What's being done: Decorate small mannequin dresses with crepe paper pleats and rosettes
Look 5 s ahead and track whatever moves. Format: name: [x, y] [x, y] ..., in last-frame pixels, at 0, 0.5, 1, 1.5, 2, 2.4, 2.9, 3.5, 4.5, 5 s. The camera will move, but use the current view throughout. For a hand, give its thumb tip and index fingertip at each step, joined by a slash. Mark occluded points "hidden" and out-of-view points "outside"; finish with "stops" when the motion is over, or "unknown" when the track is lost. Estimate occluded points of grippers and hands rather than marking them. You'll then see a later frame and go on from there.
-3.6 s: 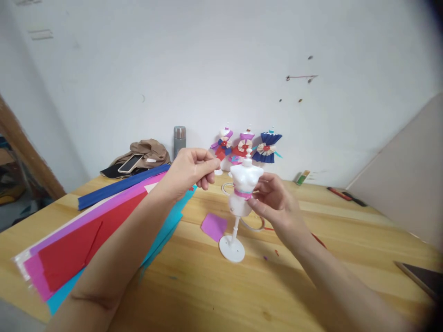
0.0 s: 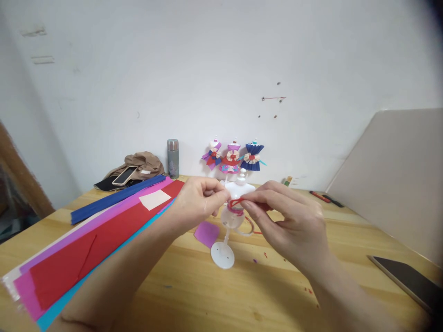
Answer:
small red crepe paper strip: [236, 202] [241, 202] [239, 206] [239, 204] [237, 200] [241, 191] [241, 189] [244, 185] [243, 184] [247, 186]
left hand: [231, 196]/[227, 207] [242, 212]/[249, 203] [246, 215]/[241, 208] [240, 208]/[230, 214] [237, 200]/[230, 209] [227, 189]/[219, 200] [243, 195]/[242, 185] [238, 180]/[238, 187] [235, 178]/[236, 185] [238, 180]/[239, 189]
right hand: [245, 198]/[240, 209] [246, 199]/[246, 212] [246, 199]/[245, 212] [246, 201]/[243, 212] [245, 200]/[245, 214] [258, 188]/[257, 200] [253, 185]/[255, 194] [251, 183]/[250, 188] [244, 181]/[250, 189] [246, 184]/[253, 186]

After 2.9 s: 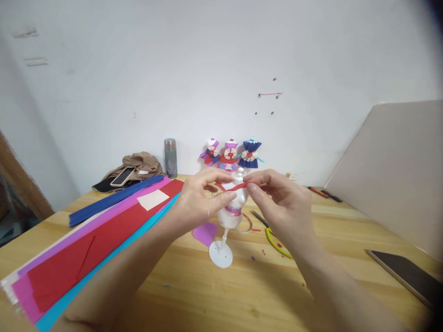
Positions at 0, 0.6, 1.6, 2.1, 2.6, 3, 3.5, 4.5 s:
white miniature mannequin with pink waistband: [230, 215] [230, 215] [230, 215] [232, 216] [233, 215] [231, 213] [230, 213] [221, 216]
small red crepe paper strip: [235, 187] [239, 183] [237, 182] [241, 185] [238, 183] [235, 181] [232, 178] [226, 187]
left hand: [238, 193]/[237, 184] [232, 178]/[233, 185] [229, 177]/[231, 183] [233, 178]/[234, 187] [231, 177]/[232, 185] [230, 176]/[229, 182] [235, 174]/[228, 177] [238, 182]/[225, 182]
right hand: [247, 183]/[249, 192] [245, 181]/[245, 186] [238, 179]/[245, 187] [240, 182]/[248, 184] [241, 171]/[239, 182] [232, 185]/[234, 183] [233, 185]/[234, 182] [226, 190]/[230, 183]

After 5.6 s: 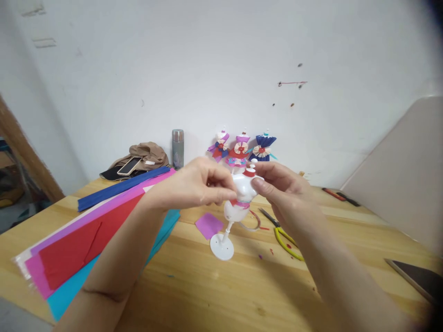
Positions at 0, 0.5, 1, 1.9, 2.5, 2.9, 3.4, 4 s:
white miniature mannequin with pink waistband: [237, 208] [239, 206] [244, 201] [236, 203] [237, 204] [234, 204] [236, 204] [240, 206]
small red crepe paper strip: [249, 173] [251, 172] [251, 171] [239, 171] [241, 174] [240, 173] [243, 172] [249, 171]
left hand: [237, 196]/[233, 202] [254, 264]/[261, 281] [264, 239]/[253, 258] [239, 180]/[242, 175] [241, 182]/[247, 178] [238, 182]/[248, 179] [242, 181]/[249, 175] [254, 183]/[246, 165]
right hand: [249, 177]/[250, 170] [247, 181]/[250, 172] [248, 178]/[253, 171] [251, 180]/[252, 167] [256, 184]/[238, 177] [249, 184]/[235, 181] [252, 184]/[240, 174] [236, 189]/[248, 173]

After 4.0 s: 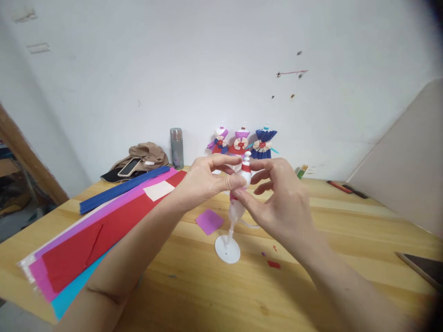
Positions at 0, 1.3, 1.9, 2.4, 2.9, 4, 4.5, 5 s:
white miniature mannequin with pink waistband: [237, 205] [224, 249] [217, 257] [217, 257] [213, 235] [217, 181] [217, 158] [217, 158]
small red crepe paper strip: [246, 168] [202, 213] [190, 229] [190, 229] [190, 213] [225, 162] [223, 154] [223, 154]
purple crepe paper piece: [209, 221] hidden [206, 217] [217, 200] [204, 168] [193, 149] [184, 137] [234, 169]
left hand: [251, 180]/[244, 162] [222, 147]/[220, 165] [218, 164]/[215, 174] [217, 194]/[213, 195] [204, 166]/[201, 170] [200, 148]/[193, 159] [186, 142]/[183, 151] [239, 187]/[240, 194]
right hand: [233, 187]/[245, 170] [208, 223]/[207, 214] [210, 221]/[217, 224] [221, 191]/[227, 203] [207, 237]/[199, 214] [211, 192]/[213, 185] [242, 171]/[249, 159] [229, 186]/[230, 191]

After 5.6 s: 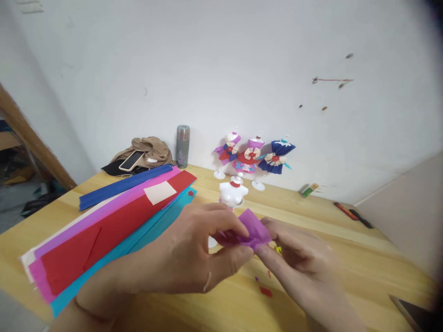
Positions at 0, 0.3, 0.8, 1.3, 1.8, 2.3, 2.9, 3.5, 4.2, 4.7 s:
purple crepe paper piece: [251, 231] [244, 239] [253, 256] [230, 237] [228, 224] [227, 224] [225, 224] [231, 208] [233, 202] [243, 217]
left hand: [254, 248]/[250, 249] [271, 285]/[241, 252] [250, 252]/[243, 269] [210, 211]/[210, 223] [204, 194]/[197, 207] [200, 195]/[196, 203] [195, 208]/[195, 212] [203, 207]/[199, 210] [207, 195]/[201, 201] [211, 211]/[209, 213]
right hand: [249, 243]/[251, 256] [248, 240]/[243, 256] [242, 260]/[254, 267] [246, 239]/[247, 251] [246, 230]/[257, 253] [242, 233]/[263, 258] [251, 227]/[247, 236] [252, 211]/[259, 218] [259, 201]/[262, 208] [298, 212]/[278, 221]

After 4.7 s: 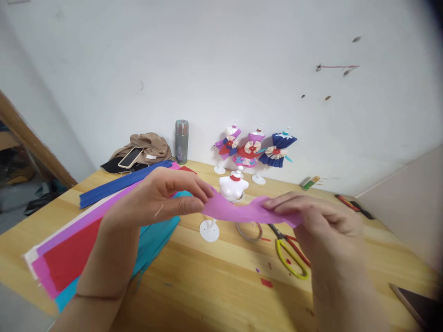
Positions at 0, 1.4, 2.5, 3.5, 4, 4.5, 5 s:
purple crepe paper piece: [242, 211] [232, 203] [225, 193] [229, 194] [231, 197] [232, 197] [234, 193]
left hand: [210, 206]/[208, 208] [206, 195]/[208, 198] [208, 183]/[207, 196] [209, 194]/[209, 190] [220, 195]/[215, 193] [224, 199]/[218, 194] [224, 195]/[220, 187]
right hand: [300, 204]/[279, 214] [258, 203]/[256, 204] [249, 196]/[251, 196] [241, 201]/[247, 201] [236, 199]/[242, 198] [238, 196]/[246, 199] [237, 195]/[246, 196]

